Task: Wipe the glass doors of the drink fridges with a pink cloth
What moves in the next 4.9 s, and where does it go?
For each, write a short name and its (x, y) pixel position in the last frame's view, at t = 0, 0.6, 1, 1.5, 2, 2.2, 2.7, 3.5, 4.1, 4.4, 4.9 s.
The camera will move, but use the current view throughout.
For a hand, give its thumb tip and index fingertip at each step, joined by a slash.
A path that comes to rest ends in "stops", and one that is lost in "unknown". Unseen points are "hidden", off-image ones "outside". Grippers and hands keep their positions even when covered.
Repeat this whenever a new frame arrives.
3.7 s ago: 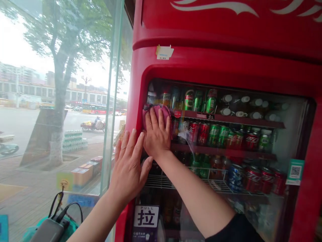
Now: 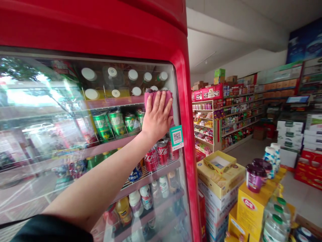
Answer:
pink cloth: (158, 102) (123, 110) (158, 98) (124, 103) (89, 111) (136, 103) (78, 112) outside outside hidden outside
left hand: (172, 118)/(172, 99) (145, 124)/(139, 100) (171, 114)/(169, 92) (140, 121)/(137, 96) (121, 127)/(106, 99) (150, 119)/(144, 94) (102, 130)/(88, 99) outside outside outside unknown

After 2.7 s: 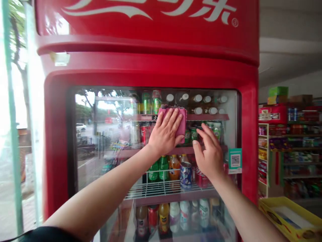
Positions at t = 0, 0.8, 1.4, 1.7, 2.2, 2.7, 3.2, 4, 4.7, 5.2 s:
pink cloth: (174, 122) (89, 138) (87, 130) (75, 128) (80, 159) (79, 122) (131, 125) (151, 125) (171, 145) (136, 158)
left hand: (184, 137)/(182, 115) (103, 145)/(84, 129) (100, 140)/(90, 120) (75, 130)/(77, 109) (17, 196)/(10, 171) (32, 194)/(14, 170) (33, 197)/(11, 173) (42, 201)/(21, 184) (52, 205)/(27, 192) (43, 221)/(22, 202)
right hand: (196, 140)/(196, 130) (155, 168)/(154, 153) (123, 181)/(117, 166) (74, 133)/(65, 122) (59, 183)/(59, 160) (61, 142)/(62, 120) (121, 130)/(130, 114) (143, 134)/(148, 117) (160, 157)/(164, 140) (128, 167)/(135, 150)

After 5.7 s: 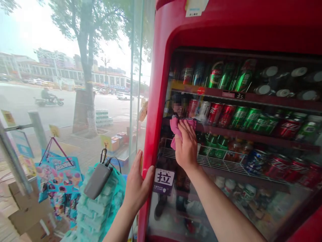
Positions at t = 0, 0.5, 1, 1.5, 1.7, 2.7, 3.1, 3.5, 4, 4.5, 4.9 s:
pink cloth: (181, 130) (152, 147) (146, 207) (141, 192) (140, 193) outside outside outside outside outside (133, 224)
red-framed glass fridge door: (231, 165) (231, 165) (231, 165) (231, 165) (227, 162) (259, 218) (267, 223) (274, 228) (235, 180) stops
left hand: (151, 166)/(142, 151) (135, 177)/(128, 162) (127, 195)/(126, 180) (128, 209)/(128, 193) (127, 221)/(127, 202) outside unknown
right hand: (179, 134)/(177, 120) (140, 156)/(134, 147) (148, 191)/(145, 196) (144, 179)/(144, 182) (145, 180)/(145, 182) outside unknown

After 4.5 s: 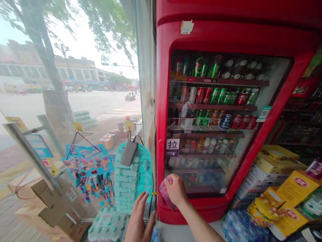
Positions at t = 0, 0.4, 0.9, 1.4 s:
pink cloth: (167, 191) (162, 167) (162, 161) (162, 164)
left hand: (151, 212)/(149, 195) (140, 216)/(137, 200) (133, 230)/(131, 211) (138, 227)/(136, 205)
right hand: (168, 178)/(166, 182) (162, 157)/(165, 151) (159, 150)/(162, 149) (160, 154)/(164, 153)

